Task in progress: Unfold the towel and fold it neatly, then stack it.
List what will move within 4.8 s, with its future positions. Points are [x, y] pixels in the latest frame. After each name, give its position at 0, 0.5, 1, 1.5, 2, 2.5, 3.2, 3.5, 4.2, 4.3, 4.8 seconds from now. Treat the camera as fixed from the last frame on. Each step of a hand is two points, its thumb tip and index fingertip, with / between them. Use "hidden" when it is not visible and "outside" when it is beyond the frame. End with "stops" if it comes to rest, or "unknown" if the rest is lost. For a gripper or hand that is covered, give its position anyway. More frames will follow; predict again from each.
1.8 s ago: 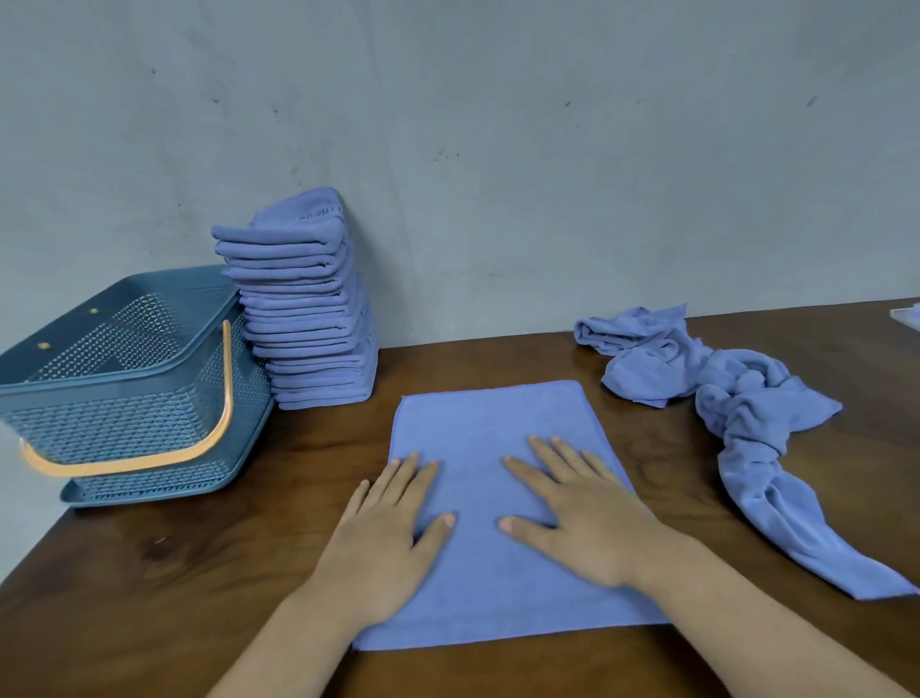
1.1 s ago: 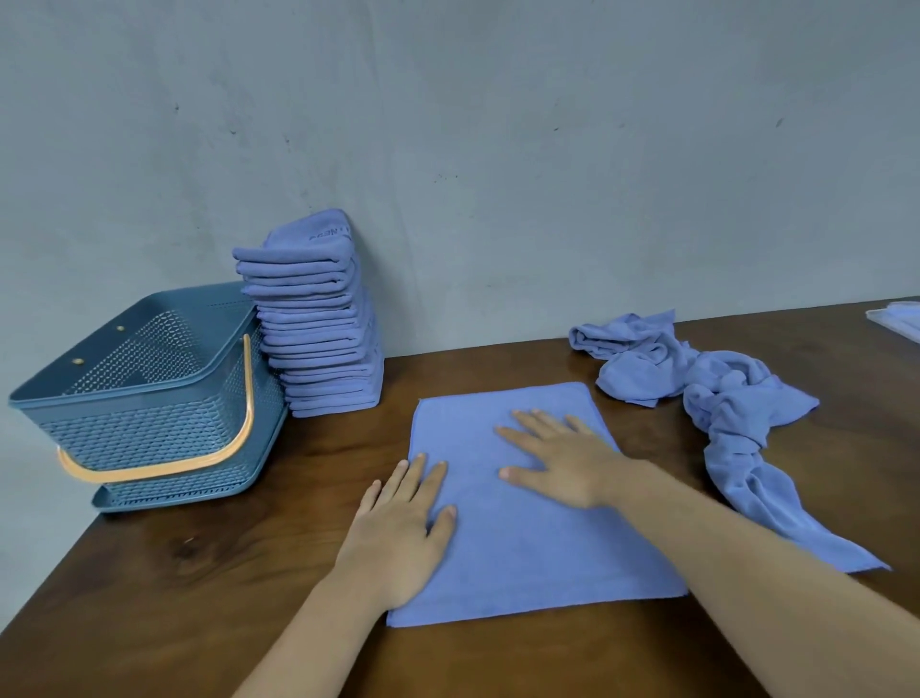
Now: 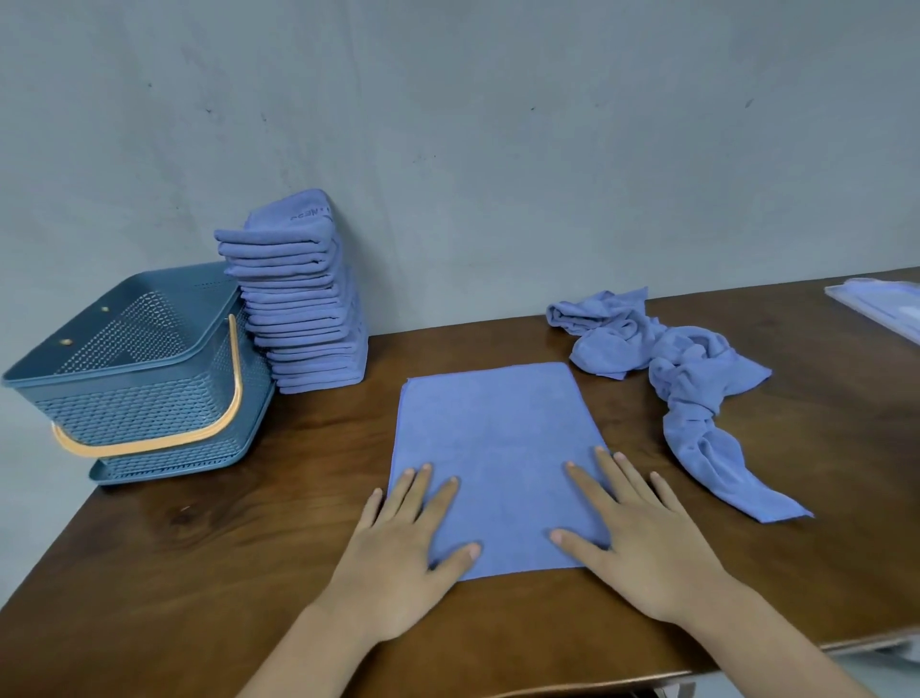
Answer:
blue towel: [500, 463] [499, 462] [501, 460] [505, 458] [505, 462] [499, 434] [497, 439] [491, 438] stops
left hand: [475, 540]/[458, 469] [524, 565]/[514, 564] [548, 561]/[533, 541] [407, 546]/[418, 542] [403, 509]/[418, 511] [409, 379]/[414, 385] [404, 409]/[418, 395] [417, 415]/[417, 377] [425, 402]/[408, 368] [468, 413]/[461, 384] [449, 454]/[460, 412]
right hand: [560, 527]/[569, 453] [554, 558]/[540, 550] [557, 545]/[550, 541] [628, 513]/[608, 506] [626, 474]/[616, 481] [561, 356]/[562, 373] [572, 386]/[555, 379] [559, 396]/[554, 366] [559, 384]/[558, 355] [514, 402]/[509, 370] [505, 442]/[509, 387]

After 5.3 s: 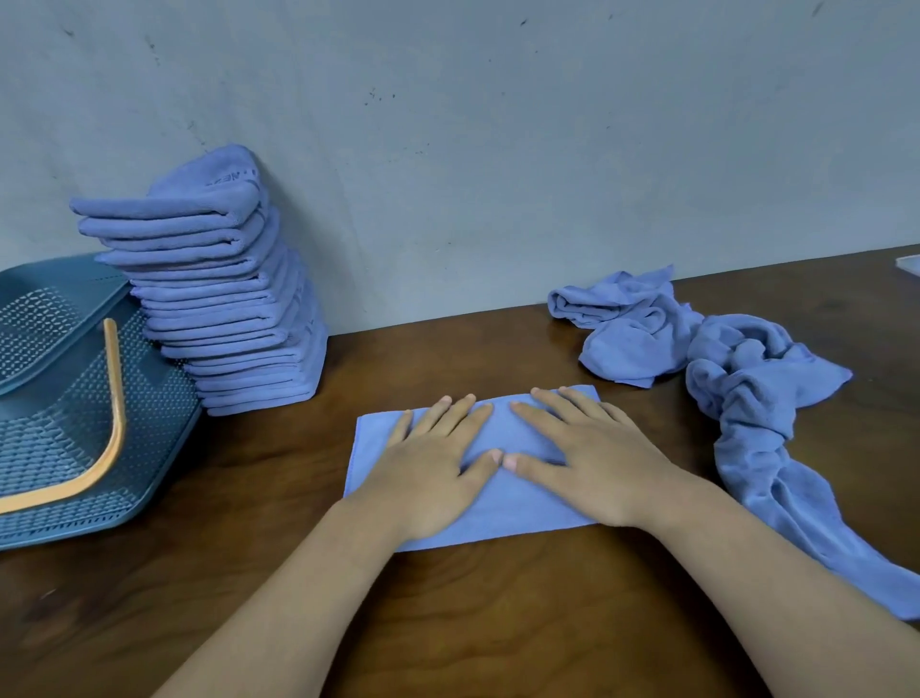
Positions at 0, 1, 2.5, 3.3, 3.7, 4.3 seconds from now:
blue towel: [496, 465] [492, 495] [488, 492] [436, 497] [412, 515] [424, 502]
left hand: [498, 449]/[490, 400] [488, 482]/[467, 420] [404, 515]/[406, 446] [319, 439]/[338, 424] [319, 455]/[338, 431] [355, 447]/[340, 416]
right hand: [510, 452]/[515, 396] [557, 406]/[552, 374] [562, 499]/[545, 409] [446, 415]/[420, 366] [392, 481]/[373, 423] [458, 434]/[425, 425]

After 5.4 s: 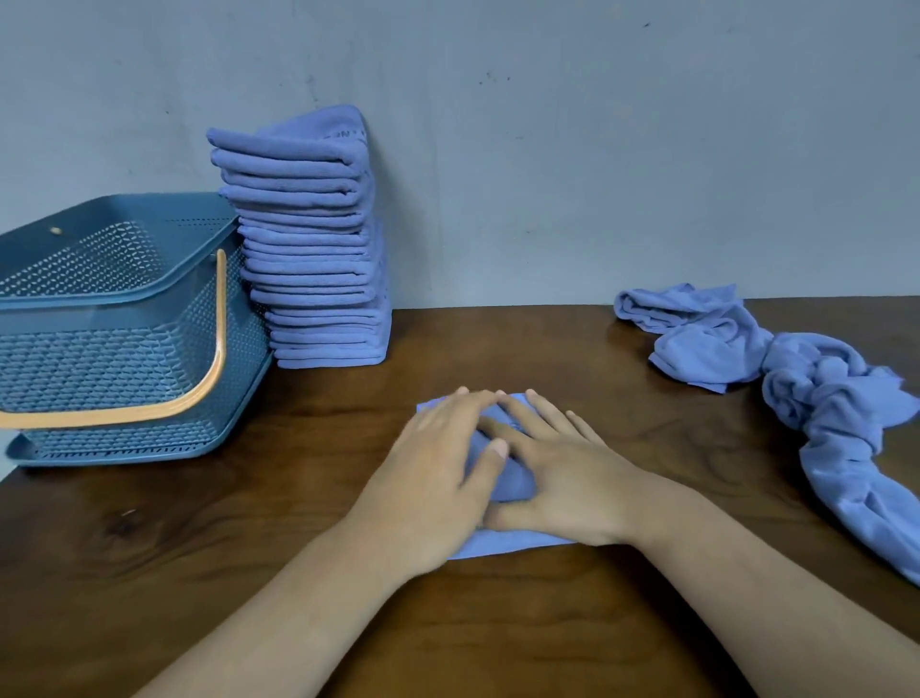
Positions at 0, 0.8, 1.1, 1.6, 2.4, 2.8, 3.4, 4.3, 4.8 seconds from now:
blue towel: [506, 478] [504, 471] [504, 476] [500, 474] [513, 442] [472, 390] [248, 141] [288, 121] [300, 118]
left hand: [492, 439]/[498, 389] [511, 471]/[477, 398] [469, 423]/[454, 381] [441, 420]/[415, 388] [451, 390]/[424, 353] [394, 353]/[391, 335] [283, 332]/[300, 343] [313, 343]/[321, 351] [326, 344]/[333, 355]
right hand: [472, 508]/[470, 403] [509, 519]/[506, 408] [535, 432]/[536, 388] [525, 424]/[546, 431] [548, 387]/[558, 338] [512, 335]/[487, 316] [286, 75]/[220, 38] [326, 132]/[317, 125] [338, 114]/[344, 93]

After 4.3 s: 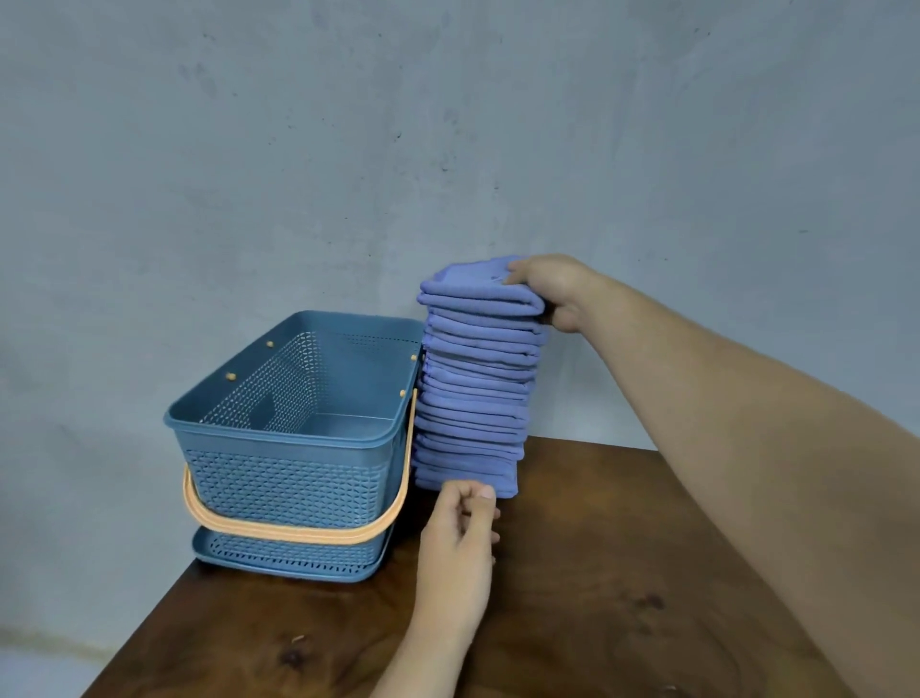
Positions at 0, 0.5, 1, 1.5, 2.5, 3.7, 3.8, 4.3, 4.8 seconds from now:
blue towel: [856, 526] [856, 526] [856, 526] [856, 526] [680, 679] outside outside outside outside
left hand: [485, 490]/[493, 500] [498, 494]/[502, 505] [595, 556]/[593, 557] [599, 575]/[599, 561] [700, 658]/outside [621, 662]/[587, 649] [634, 586]/[605, 604] [610, 629]/[623, 605] [613, 611]/[617, 552]
right hand: [508, 294]/[499, 285] [522, 282]/[528, 263] [692, 504]/[688, 488] [779, 580]/[793, 550] [785, 647]/[742, 660] [799, 586]/[818, 608] [797, 567]/[799, 573] [778, 631]/[754, 588] [737, 645]/[712, 592]

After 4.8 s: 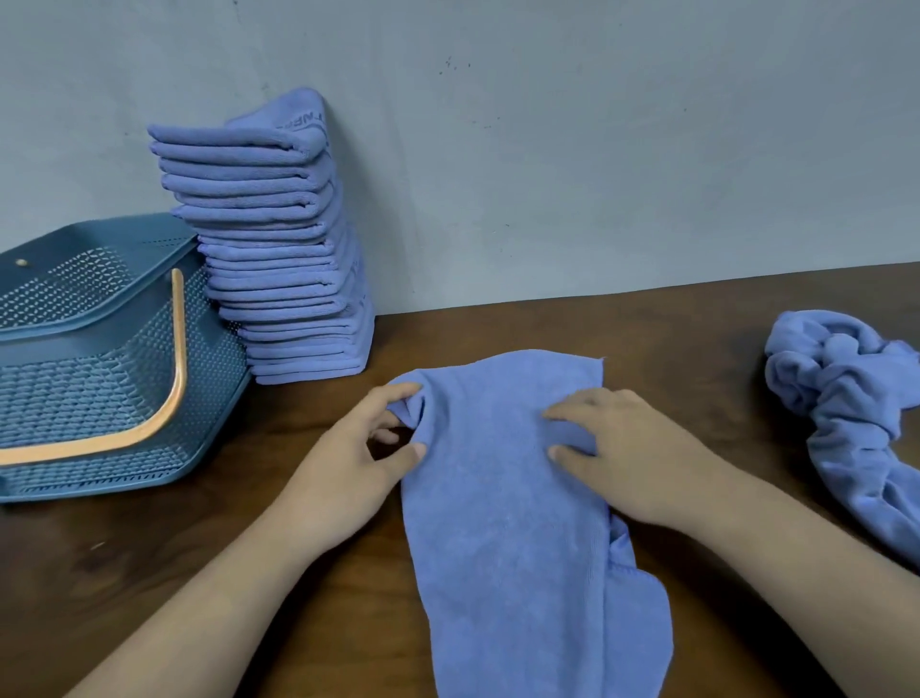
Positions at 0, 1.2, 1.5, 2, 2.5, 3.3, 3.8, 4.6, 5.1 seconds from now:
blue towel: [520, 525] [547, 519] [546, 512] [546, 517] [549, 506] [539, 490] [553, 455] [501, 412] [501, 412]
left hand: [427, 444]/[424, 388] [378, 433]/[415, 420] [360, 427]/[391, 377] [370, 458]/[390, 375] [384, 422]/[398, 371] [442, 459]/[426, 448] [497, 534]/[513, 453] [446, 421]/[445, 423] [443, 398]/[442, 434]
right hand: [552, 445]/[540, 407] [590, 423]/[555, 393] [588, 423]/[554, 391] [586, 424]/[554, 389] [581, 406]/[556, 368] [552, 464]/[578, 463] [582, 369]/[587, 396] [538, 386]/[544, 423] [553, 375]/[541, 408]

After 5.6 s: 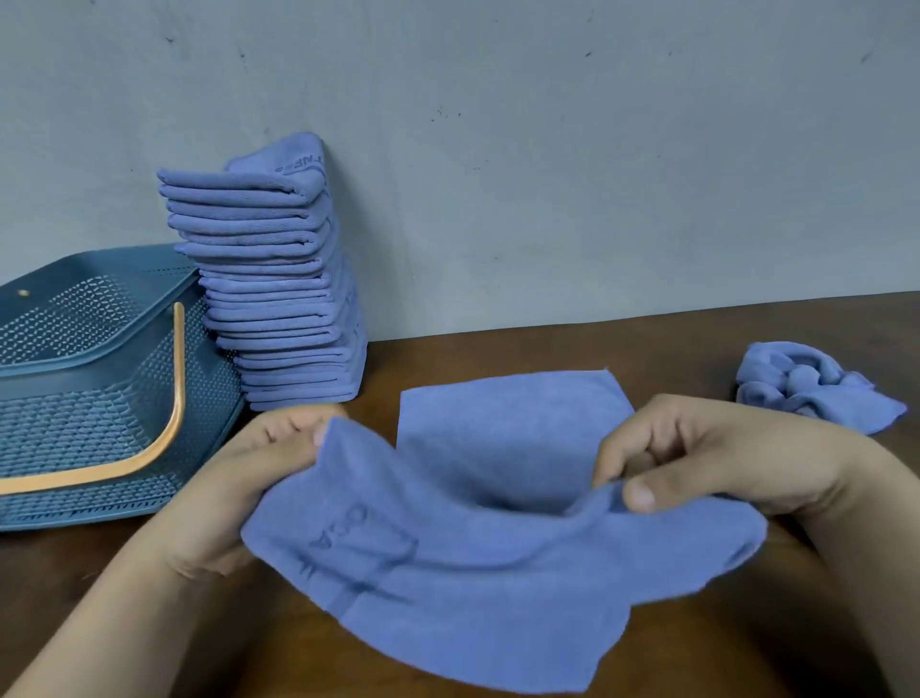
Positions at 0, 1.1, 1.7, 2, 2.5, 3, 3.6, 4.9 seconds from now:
blue towel: [503, 540] [478, 498] [488, 508] [480, 524] [470, 552] [473, 568] [466, 595] [474, 648]
left hand: [354, 419]/[333, 467] [335, 543]/[307, 527] [423, 514]/[448, 499] [397, 546]/[416, 518] [346, 606]/[325, 598] [310, 611]/[306, 641] [284, 605]/[299, 600] outside
right hand: [617, 488]/[616, 511] [549, 353]/[547, 346] [541, 446]/[540, 405] [553, 523]/[525, 518] [494, 651]/[521, 676] [576, 692]/outside [556, 588]/[573, 611] outside

